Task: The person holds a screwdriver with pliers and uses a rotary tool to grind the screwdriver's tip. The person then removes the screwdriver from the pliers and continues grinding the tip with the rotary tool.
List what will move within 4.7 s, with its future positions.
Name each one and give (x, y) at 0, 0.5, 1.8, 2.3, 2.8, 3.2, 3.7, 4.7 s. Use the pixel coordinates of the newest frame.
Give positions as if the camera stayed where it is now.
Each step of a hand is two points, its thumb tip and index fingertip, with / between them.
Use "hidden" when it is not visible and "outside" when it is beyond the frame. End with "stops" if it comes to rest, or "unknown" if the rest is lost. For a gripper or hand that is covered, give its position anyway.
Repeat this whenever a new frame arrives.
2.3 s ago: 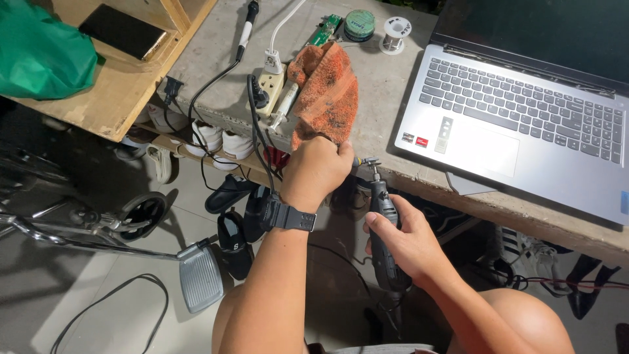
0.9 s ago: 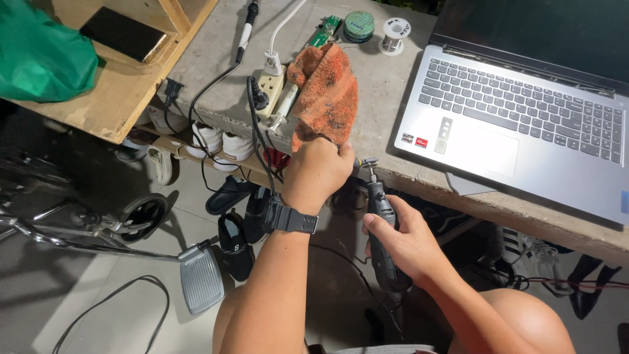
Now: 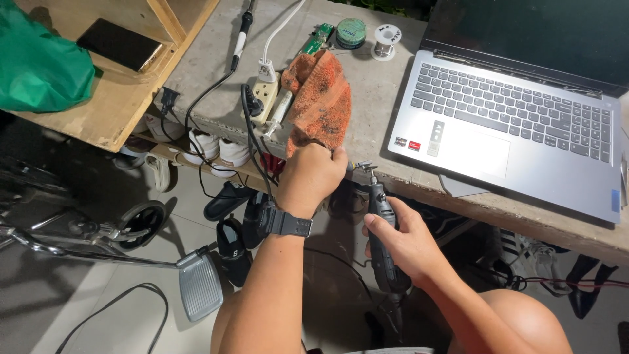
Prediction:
left hand: (339, 151)/(330, 174) (337, 150)/(330, 172) (337, 151)/(329, 171) (337, 152)/(330, 173) (338, 152)/(331, 172) (337, 153)/(331, 175) (337, 152)/(318, 186) (337, 152)/(330, 191)
right hand: (364, 217)/(367, 206) (363, 216)/(366, 205) (361, 219)/(365, 206) (362, 218)/(366, 204) (361, 218)/(365, 205) (361, 219)/(364, 206) (363, 216)/(367, 223) (367, 216)/(366, 221)

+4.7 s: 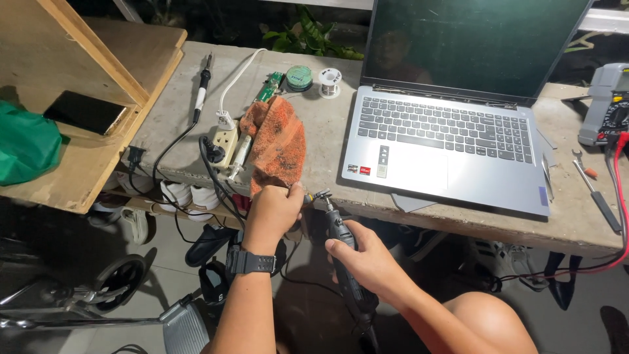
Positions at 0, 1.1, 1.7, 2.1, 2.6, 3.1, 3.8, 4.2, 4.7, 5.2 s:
left hand: (298, 185)/(296, 222) (298, 185)/(297, 222) (298, 185)/(297, 222) (299, 185)/(296, 222) (298, 186)/(295, 222) (298, 186)/(295, 223) (298, 188)/(296, 213) (299, 188)/(295, 210) stops

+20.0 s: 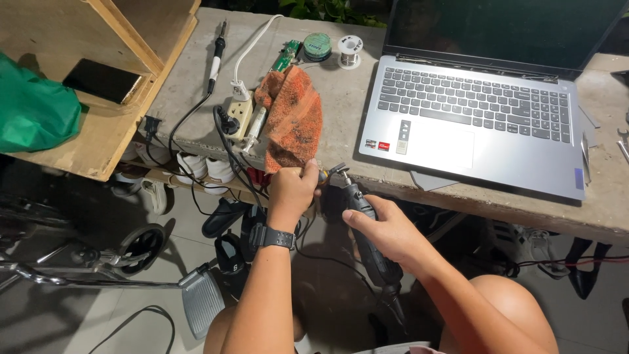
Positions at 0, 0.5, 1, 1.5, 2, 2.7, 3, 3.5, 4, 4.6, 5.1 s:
dark gray rotary tool: (370, 235) (368, 236) (369, 236) (371, 236) (381, 230) (383, 223) (375, 215) (371, 202) stops
left hand: (314, 164)/(319, 189) (316, 165)/(320, 189) (316, 164)/(319, 187) (315, 165)/(319, 187) (311, 168)/(317, 193) (303, 164)/(302, 180) (305, 168)/(310, 188) (307, 168)/(318, 191) stops
right hand: (340, 214)/(345, 215) (339, 213)/(344, 216) (341, 214)/(346, 215) (342, 213)/(347, 214) (356, 204)/(357, 207) (358, 214)/(366, 199) (350, 217)/(363, 191) (357, 216)/(364, 170) (355, 217)/(364, 168) (351, 217)/(364, 167) (350, 217)/(363, 168)

